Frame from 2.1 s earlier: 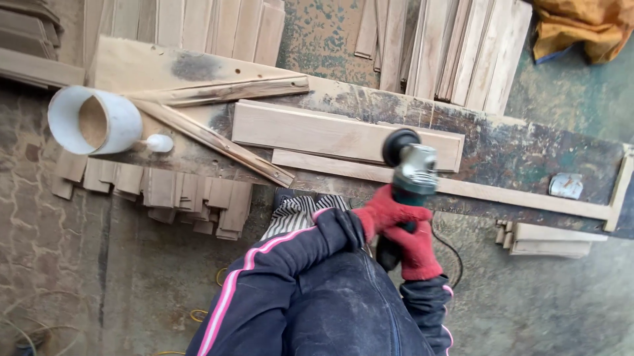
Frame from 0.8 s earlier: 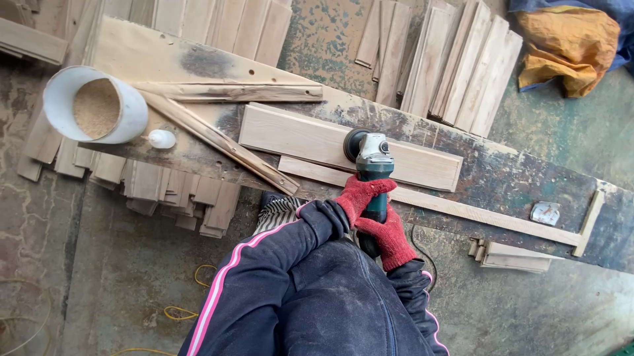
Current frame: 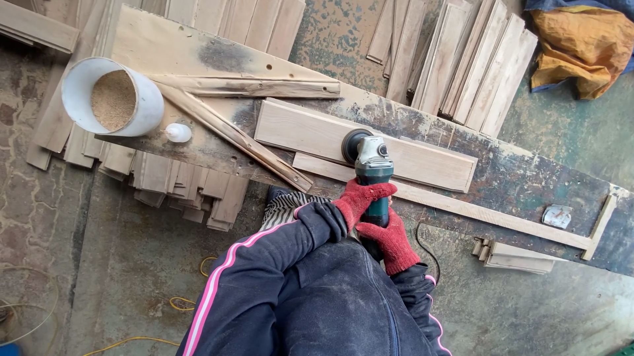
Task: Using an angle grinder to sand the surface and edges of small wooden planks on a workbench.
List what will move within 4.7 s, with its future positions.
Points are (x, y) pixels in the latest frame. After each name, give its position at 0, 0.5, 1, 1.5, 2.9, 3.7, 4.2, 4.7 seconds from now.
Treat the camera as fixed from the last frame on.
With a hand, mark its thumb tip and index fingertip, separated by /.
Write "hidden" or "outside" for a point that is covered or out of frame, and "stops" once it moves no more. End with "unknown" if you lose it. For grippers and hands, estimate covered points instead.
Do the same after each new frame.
teal angle grinder with sanding disc: (372, 182) (372, 184) (362, 186) (380, 183) (388, 174) (335, 161) (357, 169) (411, 187)
left hand: (395, 188)/(383, 184) (395, 193)/(384, 188) (386, 194)/(375, 188) (397, 188)/(387, 183) (405, 179)/(398, 176) (353, 161)/(347, 158) (378, 167)/(369, 164) (430, 191)/(419, 185)
right hand: (348, 227)/(366, 214) (347, 227)/(365, 215) (339, 230)/(357, 218) (353, 221)/(368, 216) (360, 215)/(375, 208) (311, 204)/(331, 196) (333, 209)/(351, 202) (382, 223)/(397, 218)

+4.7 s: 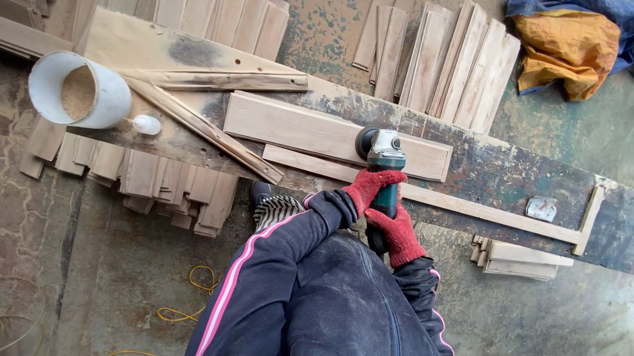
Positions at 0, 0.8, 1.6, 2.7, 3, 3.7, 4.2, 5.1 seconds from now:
teal angle grinder with sanding disc: (383, 176) (313, 167) (348, 174) (353, 180) (325, 174) (380, 167) (334, 155) (350, 156)
left hand: (401, 178)/(393, 175) (333, 167)/(329, 165) (370, 176)/(363, 172) (371, 189)/(366, 185) (349, 178)/(343, 170) (396, 171)/(389, 170) (350, 156)/(345, 155) (366, 157)/(361, 157)
right hand: (356, 212)/(372, 209) (294, 210)/(313, 200) (327, 213)/(345, 207) (328, 222)/(346, 216) (307, 217)/(327, 206) (349, 200)/(364, 201) (310, 195)/(329, 191) (326, 191)/(343, 189)

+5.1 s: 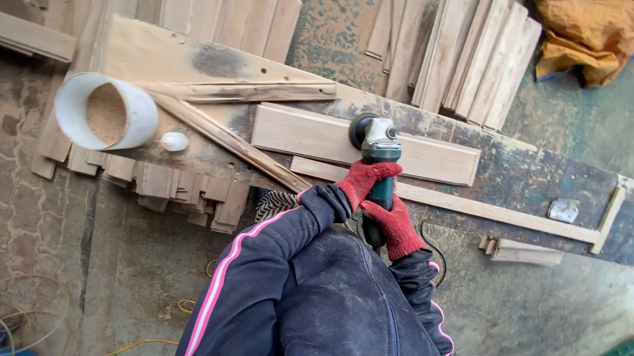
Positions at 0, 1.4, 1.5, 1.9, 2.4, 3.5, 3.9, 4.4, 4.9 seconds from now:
teal angle grinder with sanding disc: (380, 168) (333, 165) (321, 162) (327, 172) (392, 189) (383, 177) (417, 182) (425, 177) (392, 171)
left hand: (398, 171)/(391, 168) (347, 164)/(344, 162) (339, 162)/(335, 160) (354, 172)/(346, 169) (411, 195)/(400, 189) (400, 179)/(392, 177) (433, 185)/(423, 182) (441, 179)/(429, 174) (410, 173)/(400, 169)
right hand: (356, 204)/(371, 200) (313, 209)/(331, 198) (304, 209)/(322, 198) (311, 218)/(330, 207) (368, 223)/(381, 220) (359, 213)/(372, 209) (387, 213)/(397, 211) (396, 206)/(405, 207) (370, 210)/(382, 204)

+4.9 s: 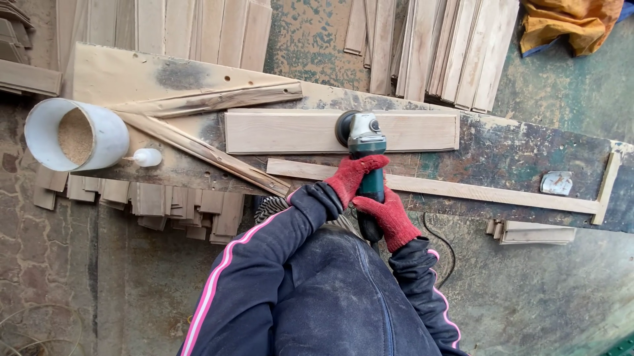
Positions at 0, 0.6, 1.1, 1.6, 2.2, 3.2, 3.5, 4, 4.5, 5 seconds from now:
teal angle grinder with sanding disc: (368, 162) (316, 166) (320, 161) (278, 163) (330, 157) (337, 173) (294, 172) (349, 170) (341, 172) (274, 170)
left hand: (385, 162)/(378, 159) (337, 162)/(332, 160) (337, 160)/(334, 158) (291, 146)/(290, 151) (346, 155)/(341, 156) (351, 174)/(347, 169) (316, 166)/(313, 165) (370, 175)/(363, 169) (358, 173)/(354, 172) (290, 166)/(289, 165)
right hand: (349, 203)/(362, 196) (304, 211)/(322, 200) (302, 202)/(320, 197) (270, 210)/(291, 197) (311, 199)/(328, 195) (318, 213)/(334, 206) (287, 219)/(302, 203) (330, 211)/(345, 203) (322, 215)/(338, 205) (270, 218)/(286, 198)

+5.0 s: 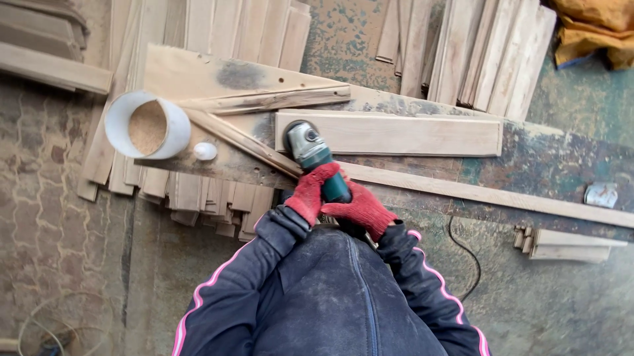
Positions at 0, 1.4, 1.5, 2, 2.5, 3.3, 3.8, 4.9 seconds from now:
teal angle grinder with sanding disc: (321, 168) outside outside outside (574, 311) (569, 309) (537, 312) (375, 170)
pale grooved wooden plank: (388, 133) (409, 112) (411, 122) (518, 25) (404, 167) (378, 135) (374, 136) (376, 143)
left hand: (337, 165)/(334, 165) (410, 118)/(416, 85) (412, 122)/(416, 110) (505, 37)/(491, 19) (388, 167)/(389, 163) (385, 126)/(369, 97) (388, 134)/(375, 113) (394, 180)/(386, 171)
right hand: (317, 213)/(330, 196) outside outside outside/(501, 340) (534, 311)/(537, 286) (527, 316)/(535, 295) (504, 323)/(508, 302) (348, 214)/(367, 208)

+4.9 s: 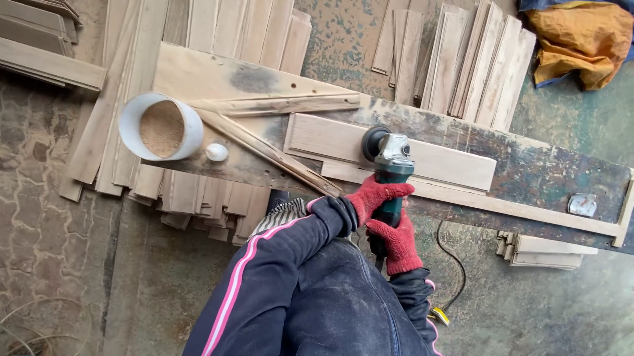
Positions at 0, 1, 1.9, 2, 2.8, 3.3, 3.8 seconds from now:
teal angle grinder with sanding disc: (391, 181) (391, 177) (365, 168) (361, 167) (327, 160) (370, 177) (386, 183)
left hand: (413, 191)/(400, 181) (410, 181)/(400, 177) (380, 169)/(374, 166) (378, 168)/(372, 165) (345, 156)/(342, 155) (387, 179)/(381, 176) (408, 186)/(399, 182)
right hand: (366, 223)/(383, 217) (370, 213)/(388, 210) (347, 210)/(365, 203) (343, 210)/(362, 202) (308, 211)/(332, 196) (345, 219)/(367, 211) (360, 222)/(381, 216)

